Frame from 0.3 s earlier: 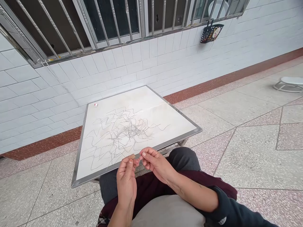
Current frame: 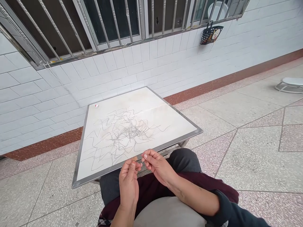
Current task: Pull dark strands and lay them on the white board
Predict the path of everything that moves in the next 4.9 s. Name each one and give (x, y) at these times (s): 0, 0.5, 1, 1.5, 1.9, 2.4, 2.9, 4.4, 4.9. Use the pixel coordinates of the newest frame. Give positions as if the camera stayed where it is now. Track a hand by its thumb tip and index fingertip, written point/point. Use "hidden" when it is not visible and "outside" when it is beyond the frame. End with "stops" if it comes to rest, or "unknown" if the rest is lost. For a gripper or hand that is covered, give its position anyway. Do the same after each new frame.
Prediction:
thin wire strand: (141, 163) (139, 161) (140, 164) (140, 163) (139, 163) (138, 166) (135, 164) (132, 159) (141, 156)
left hand: (134, 161)/(136, 160) (133, 162)/(132, 154) (133, 164)/(132, 157) (134, 162)/(135, 159) (133, 163)/(135, 159) (131, 163)/(133, 160) (121, 164)/(124, 161) (122, 159)/(121, 153) (135, 159)/(136, 143)
right hand: (145, 154)/(145, 157) (144, 155)/(144, 156) (144, 154)/(142, 154) (146, 152)/(143, 155) (143, 155)/(140, 157) (143, 155)/(140, 158) (149, 147)/(146, 149) (140, 157)/(134, 157) (141, 150)/(138, 152)

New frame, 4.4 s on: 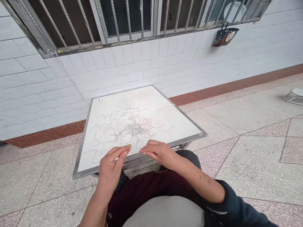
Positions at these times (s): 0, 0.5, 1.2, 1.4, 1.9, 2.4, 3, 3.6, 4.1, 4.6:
thin wire strand: (137, 155) (146, 152) (144, 160) (145, 168) (146, 168) (145, 159) (145, 154) (134, 156) (132, 154) (133, 154)
left hand: (128, 154)/(127, 148) (141, 155)/(142, 139) (135, 147)/(124, 135) (134, 148)/(123, 136) (137, 152)/(131, 142) (142, 154)/(136, 143) (144, 153)/(140, 142) (128, 148)/(121, 141) (129, 148)/(121, 142) (130, 149)/(124, 142)
right hand: (145, 153)/(139, 153) (147, 147)/(143, 148) (144, 145)/(138, 141) (142, 147)/(136, 143) (145, 145)/(140, 142) (145, 146)/(142, 142) (143, 148)/(141, 142) (137, 158)/(137, 162) (134, 157)/(135, 157) (135, 157)/(130, 157)

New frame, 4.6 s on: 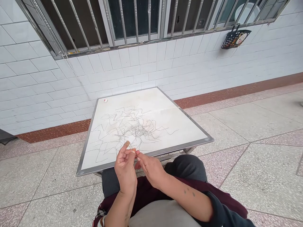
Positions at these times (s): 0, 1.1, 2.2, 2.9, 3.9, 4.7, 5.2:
thin wire strand: (136, 155) (135, 164) (134, 159) (144, 168) (143, 175) (141, 168) (146, 165)
left hand: (134, 150)/(128, 143) (131, 154)/(125, 144) (125, 155)/(129, 151) (137, 157)/(138, 149) (142, 158)/(141, 150) (145, 163)/(146, 153) (147, 163)/(143, 149)
right hand: (138, 158)/(133, 158) (138, 171)/(137, 170) (141, 169)/(139, 166) (143, 164)/(141, 167) (141, 164)/(141, 169) (148, 153)/(144, 157) (149, 155)/(146, 154)

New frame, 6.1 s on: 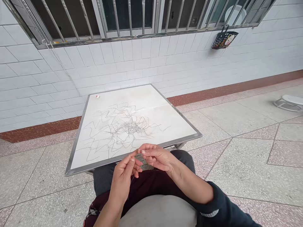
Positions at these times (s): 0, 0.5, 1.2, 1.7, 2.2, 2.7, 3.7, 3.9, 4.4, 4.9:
thin wire strand: (136, 160) (138, 157) (140, 156) (137, 156) (136, 157) (139, 167) (148, 178) (149, 175) (142, 165) (136, 164)
left hand: (134, 158)/(138, 151) (141, 161)/(144, 157) (144, 164)/(146, 174) (141, 161)/(145, 162) (139, 160)/(142, 165) (143, 167)/(145, 160) (156, 184)/(159, 185) (156, 179)/(159, 181) (147, 168)/(150, 165) (141, 168)/(143, 176)
right hand: (142, 153)/(140, 151) (142, 152)/(142, 152) (142, 153)/(141, 153) (141, 149)/(135, 150) (140, 149)/(135, 149) (143, 154)/(141, 155) (154, 168)/(150, 166) (153, 165)/(150, 162) (146, 158)/(143, 156) (140, 159)/(138, 159)

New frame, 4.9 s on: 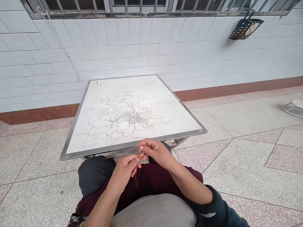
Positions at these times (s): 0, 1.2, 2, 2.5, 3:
thin wire strand: (134, 153) (142, 162) (141, 163) (139, 158) (131, 152)
left hand: (140, 157)/(142, 166) (148, 163)/(152, 171) (146, 163)/(149, 171) (145, 160)/(146, 171) (137, 154)/(140, 160)
right hand: (140, 148)/(138, 148) (144, 148)/(139, 152) (145, 150)/(142, 147) (146, 147)/(142, 146) (143, 150)/(141, 148)

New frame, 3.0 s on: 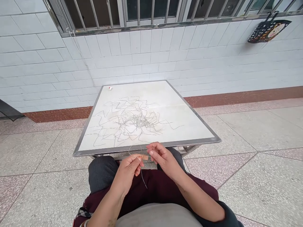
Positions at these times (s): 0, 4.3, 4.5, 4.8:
thin wire strand: (137, 153) (163, 102) stops
thin wire strand: (173, 128) (176, 121) (167, 127) (144, 135)
right hand: (149, 153)/(147, 151) (178, 123)/(177, 122) (169, 128)/(168, 127) (156, 141)/(153, 142)

